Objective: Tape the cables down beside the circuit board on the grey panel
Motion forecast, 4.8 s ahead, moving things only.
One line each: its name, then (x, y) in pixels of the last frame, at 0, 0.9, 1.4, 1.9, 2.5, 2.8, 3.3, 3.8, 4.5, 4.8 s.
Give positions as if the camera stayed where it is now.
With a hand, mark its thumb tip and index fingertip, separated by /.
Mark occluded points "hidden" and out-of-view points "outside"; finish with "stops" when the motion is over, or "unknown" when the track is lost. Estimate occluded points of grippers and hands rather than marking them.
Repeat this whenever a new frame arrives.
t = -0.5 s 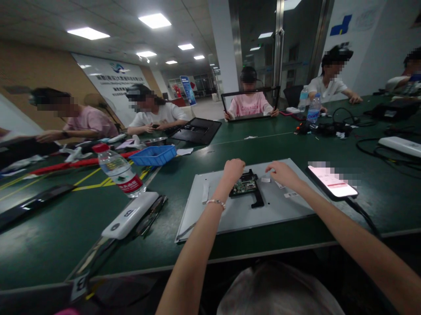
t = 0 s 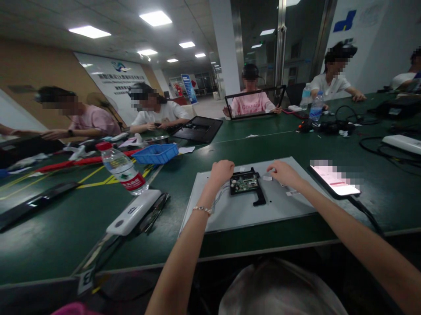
left hand: (232, 167)/(234, 168) (208, 185)/(213, 182) (209, 181)/(214, 180) (215, 172)/(221, 170) (251, 182)/(260, 181) (255, 184)/(261, 187) (256, 187)/(262, 187) stops
right hand: (272, 173)/(268, 173) (268, 179)/(265, 177) (271, 175)/(269, 175) (263, 181)/(262, 180) (262, 184)/(259, 181) (263, 186)/(260, 184) (265, 178)/(261, 180) (241, 173)/(241, 172) stops

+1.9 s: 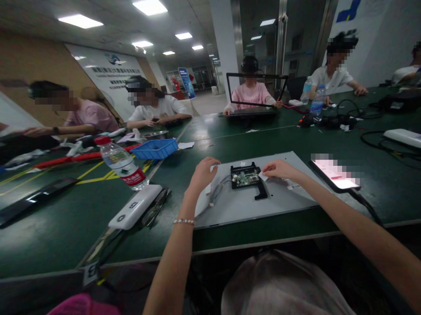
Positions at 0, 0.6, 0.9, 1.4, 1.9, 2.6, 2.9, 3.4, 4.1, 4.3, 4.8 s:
left hand: (216, 167)/(221, 164) (252, 176)/(261, 175) (257, 178)/(262, 181) (257, 181)/(263, 181) (256, 183)/(262, 183) stops
right hand: (264, 175)/(263, 174) (263, 178)/(260, 176) (264, 180)/(261, 178) (266, 172)/(262, 174) (242, 168)/(241, 166) (243, 165)/(243, 166) (242, 166)/(243, 164) (245, 165)/(245, 168) stops

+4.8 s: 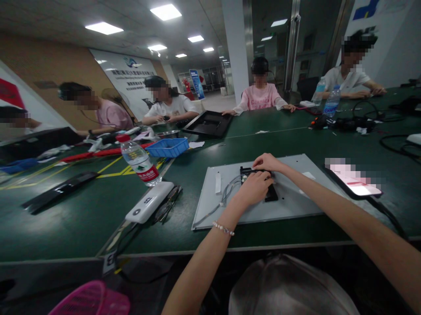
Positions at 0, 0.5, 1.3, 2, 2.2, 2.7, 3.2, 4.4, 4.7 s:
long white tape strip: (218, 182) (220, 181) (222, 179) (230, 186) (230, 185) (230, 188) stops
left hand: (267, 186)/(274, 183) (233, 170)/(240, 167) (218, 169)/(219, 170) (227, 182)/(229, 176) (225, 183)/(229, 177) (231, 183)/(230, 182) (232, 184)/(231, 183) (233, 181)/(232, 182) (227, 182)/(231, 181)
right hand: (255, 168)/(253, 168) (256, 163)/(254, 164) (253, 175)/(249, 178) (238, 205)/(233, 197) (238, 207)/(234, 199) (237, 207)/(233, 198) (238, 209)/(237, 203) stops

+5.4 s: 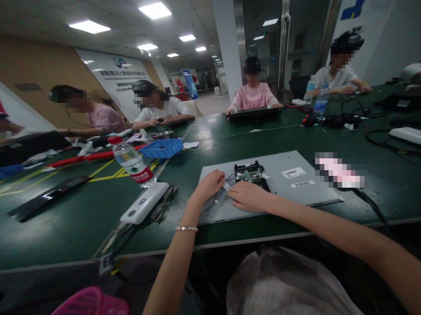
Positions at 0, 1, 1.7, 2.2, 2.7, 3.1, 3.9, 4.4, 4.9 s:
long white tape strip: (226, 186) (225, 185) (225, 185) (218, 182) (214, 184) (215, 184) hidden hidden hidden
short white tape piece: (266, 176) (266, 176) (266, 176) (275, 170) hidden hidden hidden hidden hidden
small white tape tab: (248, 162) (248, 162) (248, 162) (248, 162) (248, 163) (251, 162) (256, 160) (242, 165) hidden
left hand: (223, 180)/(225, 181) (221, 179)/(225, 178) (217, 177)/(222, 175) (211, 175)/(216, 173) (209, 176)/(214, 174) (209, 176)/(215, 174) (239, 188)/(241, 174) (238, 188)/(243, 176) (239, 189)/(243, 177)
right hand: (232, 204)/(232, 199) (231, 201)/(228, 197) (265, 178)/(262, 174) (278, 167)/(276, 165) (250, 166)/(247, 165) (251, 160)/(249, 162) (256, 157)/(255, 158) (242, 165)/(240, 168) (244, 165)/(240, 165)

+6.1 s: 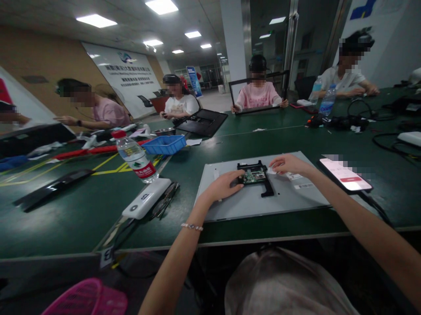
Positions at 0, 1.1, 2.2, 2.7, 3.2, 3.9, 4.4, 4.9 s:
long white tape strip: (216, 176) (216, 176) (216, 180) (216, 173) (228, 187) (225, 183) stops
left hand: (242, 186)/(247, 172) (260, 176)/(268, 175) (215, 177)/(219, 172) (210, 163)/(212, 164) (224, 176)/(225, 178) (220, 177)/(223, 177) (220, 181)/(226, 180) (227, 182)/(226, 179)
right hand: (274, 171)/(269, 168) (272, 178)/(268, 177) (269, 169)/(266, 171) (266, 166)/(261, 168) (256, 178)/(249, 178) (233, 209)/(229, 198) (229, 206)/(228, 197) (227, 205)/(226, 197)

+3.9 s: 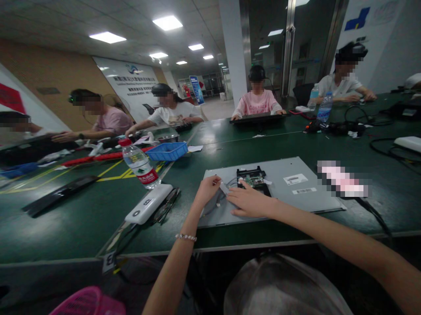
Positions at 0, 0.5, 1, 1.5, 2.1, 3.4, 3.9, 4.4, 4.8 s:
short white tape piece: (268, 182) (268, 182) (268, 182) (268, 182) (268, 182) (268, 182) (268, 182) (277, 176) (278, 177)
left hand: (220, 183)/(223, 182) (221, 186)/(226, 185) (227, 188)/(226, 185) (227, 188)/(228, 185) (222, 189)/(228, 185) (220, 184)/(223, 181) (214, 179)/(220, 178) stops
right hand: (232, 214)/(229, 203) (228, 211)/(228, 202) (227, 210)/(226, 202) (228, 208)/(225, 199) (230, 208)/(227, 200) (270, 175)/(266, 174) (271, 184)/(267, 178) (283, 176)/(278, 173) (263, 168)/(260, 166)

